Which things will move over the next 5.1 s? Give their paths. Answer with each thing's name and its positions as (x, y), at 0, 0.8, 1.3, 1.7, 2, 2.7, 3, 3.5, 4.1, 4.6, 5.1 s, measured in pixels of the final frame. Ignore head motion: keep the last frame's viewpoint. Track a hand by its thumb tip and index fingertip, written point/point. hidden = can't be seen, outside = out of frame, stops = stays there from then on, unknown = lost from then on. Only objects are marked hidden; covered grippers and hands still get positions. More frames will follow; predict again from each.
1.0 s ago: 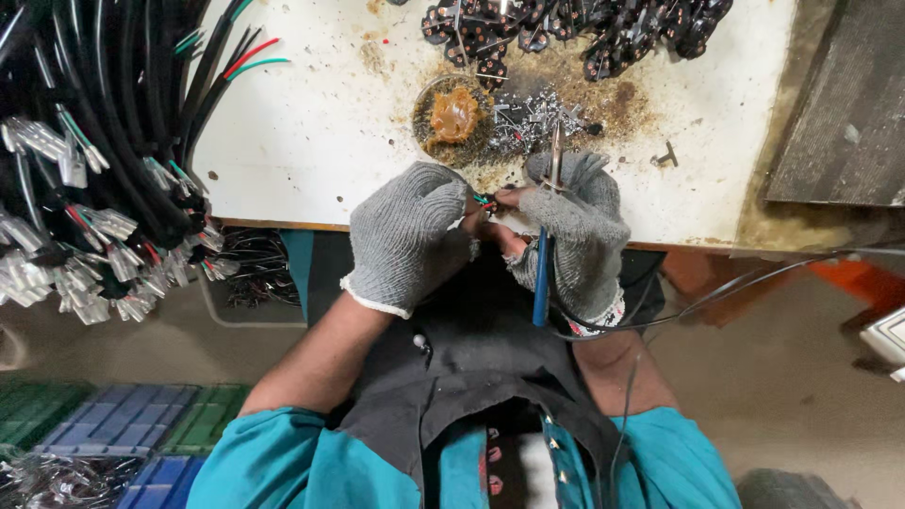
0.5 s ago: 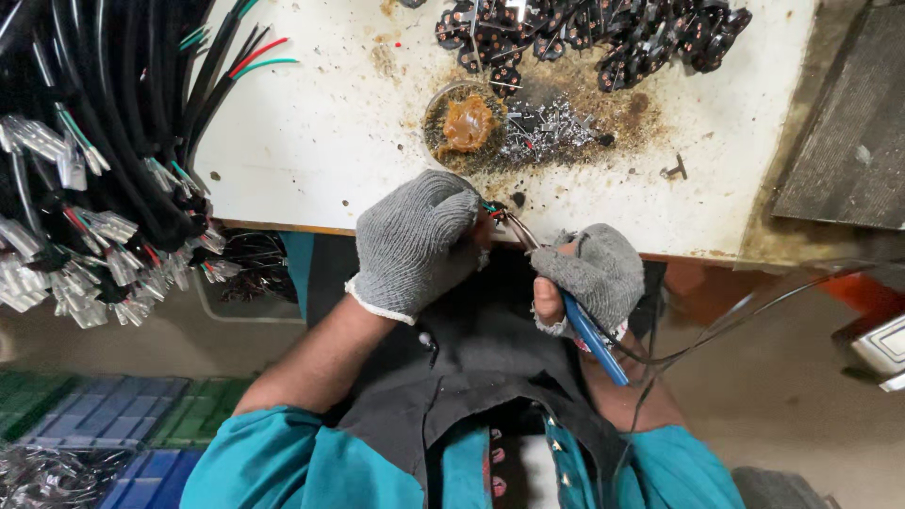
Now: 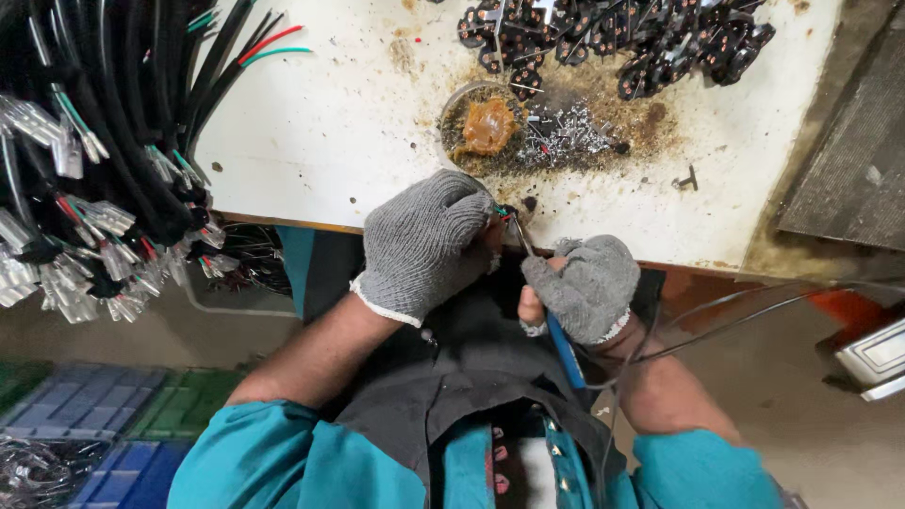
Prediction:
blue-handled soldering iron: (550, 311) (549, 307) (564, 310) (544, 308) (546, 306) (676, 132) (622, 238) (634, 220) (573, 239) (563, 226) (567, 250)
black cable with colored wires and round connector: (501, 212) (502, 212) (503, 213) (502, 212) (503, 211) (499, 214) (501, 211) (500, 212) (503, 212) (503, 209) (439, 263)
small round black connector: hidden hidden hidden hidden hidden hidden (569, 182) (600, 208) hidden hidden (541, 191)
left hand: (492, 230)/(482, 218) (495, 227)/(484, 220) (493, 230)/(484, 222) (497, 225)/(482, 222) (496, 223)/(483, 218) (499, 216)/(484, 214) (498, 216)/(486, 212) (501, 219)/(489, 215) (499, 222)/(490, 211) (502, 214)/(488, 207) (418, 284)/(415, 260)
right hand: (524, 285)/(528, 291) (535, 285)/(526, 267) (542, 287)/(535, 266) (524, 288)/(526, 276) (515, 289)/(524, 272) (639, 81)/(709, 47) (590, 195)/(599, 186) (569, 187)/(647, 164) (539, 202)/(567, 195) (535, 202)/(547, 188) (537, 217)/(545, 218)

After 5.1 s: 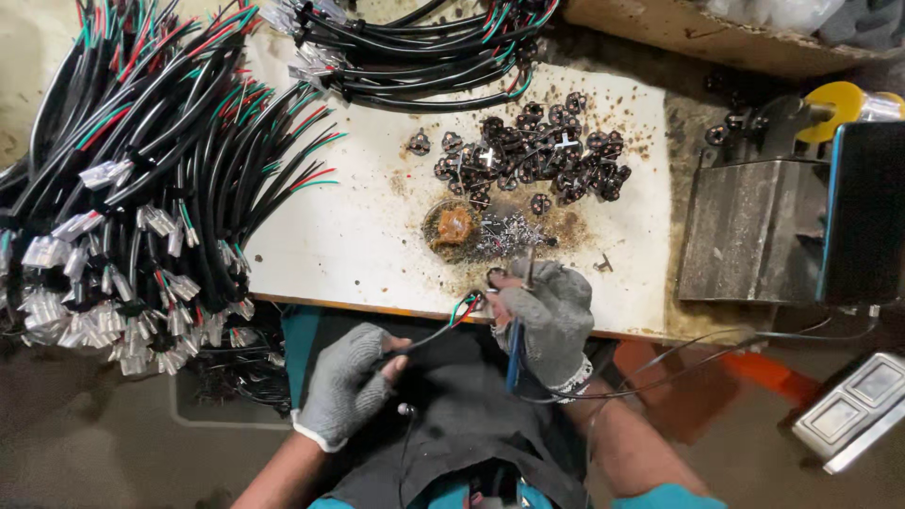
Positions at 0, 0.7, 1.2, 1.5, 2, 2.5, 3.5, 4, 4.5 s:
blue-handled soldering iron: (519, 320) (519, 312) (521, 311) (522, 313) (567, 359) (536, 374) (540, 369) (541, 367) (557, 347)
small round black connector: (496, 277) (492, 278) (484, 286) stops
black cable with loose red and green wires: hidden hidden hidden (197, 206) (428, 359) (450, 364) (447, 372) (442, 360) (398, 333)
left hand: (404, 360)/(402, 338) (442, 320)/(439, 312) (226, 228)/(180, 231) (216, 224)/(188, 218) (403, 384)/(399, 364) (466, 379)/(456, 369) (452, 377)/(456, 363) (455, 371)/(455, 359) (428, 321)/(415, 326)
right hand: (495, 296)/(500, 296) (494, 293)/(496, 270) (482, 297)/(493, 278) (480, 299)/(494, 278) (510, 348)/(559, 325) (473, 366)/(484, 362) (490, 359)/(528, 328) (482, 363)/(532, 337) (509, 327)/(517, 325)

